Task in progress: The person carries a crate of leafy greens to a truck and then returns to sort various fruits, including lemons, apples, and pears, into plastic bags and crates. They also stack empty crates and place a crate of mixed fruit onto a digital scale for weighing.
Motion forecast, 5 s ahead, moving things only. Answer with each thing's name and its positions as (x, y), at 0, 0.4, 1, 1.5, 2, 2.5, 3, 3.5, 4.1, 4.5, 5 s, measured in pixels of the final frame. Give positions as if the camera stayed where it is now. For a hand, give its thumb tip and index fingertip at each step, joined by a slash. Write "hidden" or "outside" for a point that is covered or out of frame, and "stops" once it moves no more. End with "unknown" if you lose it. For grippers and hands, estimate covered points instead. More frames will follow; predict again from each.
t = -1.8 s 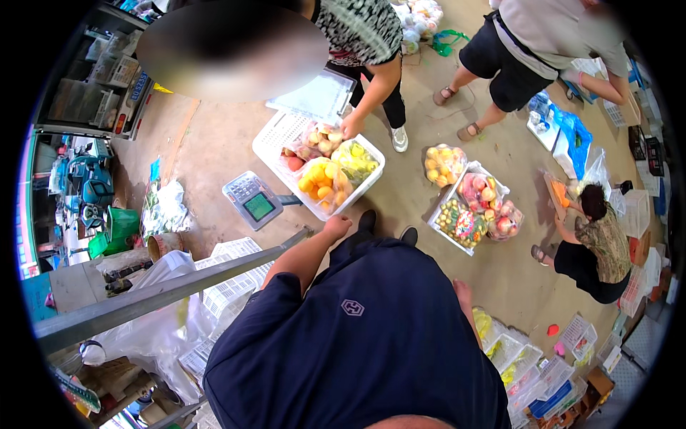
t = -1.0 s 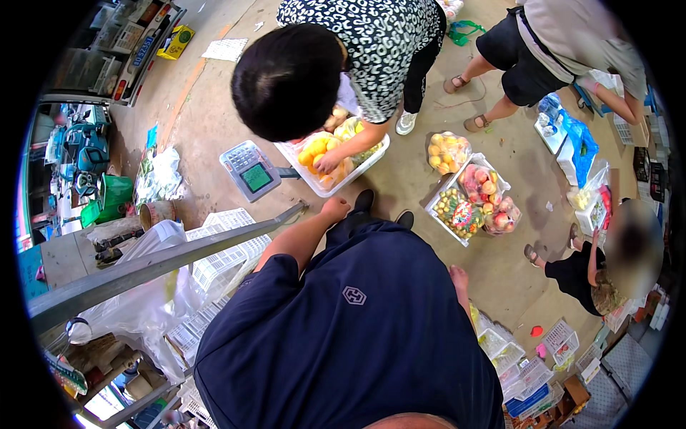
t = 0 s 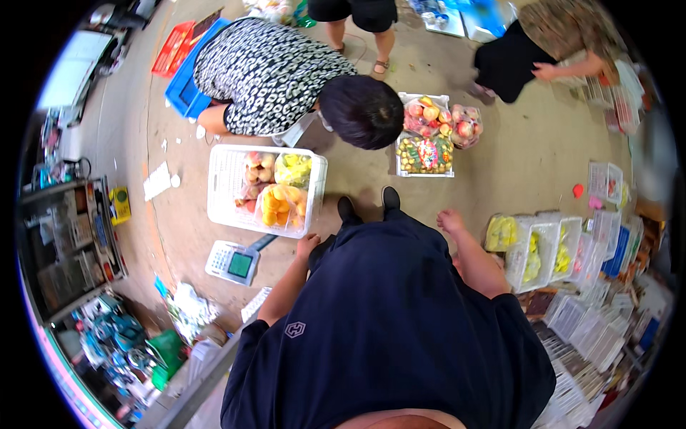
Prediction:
left hand: (318, 237)/(317, 237) (313, 229)/(312, 228) (335, 239)/(334, 240) (339, 244)/(339, 246) (336, 242)/(335, 242) (332, 247)/(334, 246) (337, 241)/(336, 242) (339, 243)/(339, 243) (334, 240)/(334, 240) (338, 242)/(339, 244) (342, 239)/(342, 240)
right hand: (438, 213)/(437, 215) (436, 218)/(436, 220) (455, 198)/(455, 202) (446, 183)/(448, 184) (450, 190)/(451, 192) (448, 200)/(448, 203) (451, 196)/(453, 198) (448, 191)/(448, 193) (450, 201)/(450, 203) (450, 199)/(449, 203) (452, 189)/(454, 190)

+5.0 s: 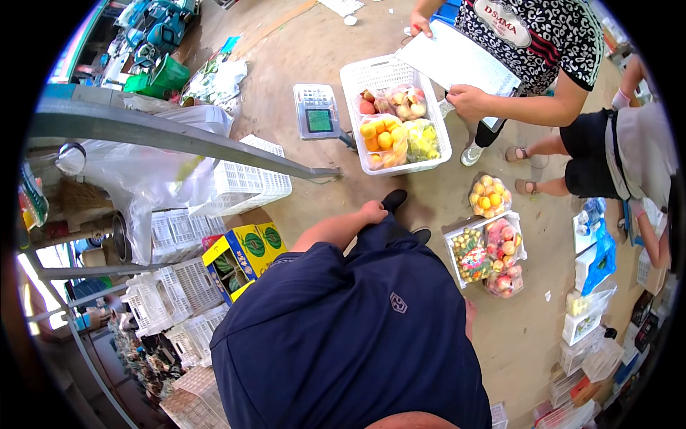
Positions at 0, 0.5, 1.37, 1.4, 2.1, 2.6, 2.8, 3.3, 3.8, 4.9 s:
left hand: (386, 213)/(382, 212) (385, 214)/(382, 212) (329, 142)/(311, 132) (323, 138)/(303, 129) (308, 99)/(305, 103) (318, 97)/(311, 99) (315, 96)/(301, 94) (319, 93)/(302, 88) (318, 93)/(300, 87) (385, 137)/(387, 116)
right hand: (464, 296)/(462, 298) (467, 294)/(465, 296) (465, 269)/(460, 273) (465, 268)/(460, 272) (466, 263)/(462, 268) (462, 259)/(461, 261) (461, 260)/(460, 263) (459, 263)/(458, 266) (460, 256)/(458, 260) (441, 277)/(438, 277)

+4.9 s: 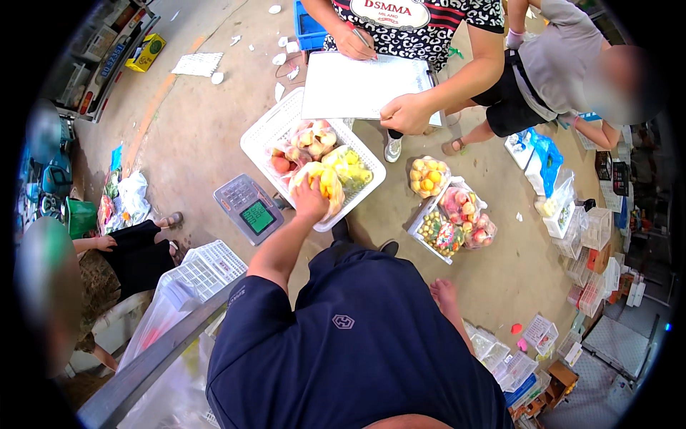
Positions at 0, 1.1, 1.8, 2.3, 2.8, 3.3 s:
left hand: (325, 198)/(316, 176) (352, 246)/(347, 243) (365, 239)/(360, 231) (393, 222)/(388, 220) (440, 236)/(440, 223) (479, 251)/(477, 239)
right hand: (437, 280)/(434, 281) (449, 290)/(445, 292) (436, 314)/(434, 317) (447, 286)/(445, 286) (441, 325)/(436, 327) (481, 335)/(480, 335)

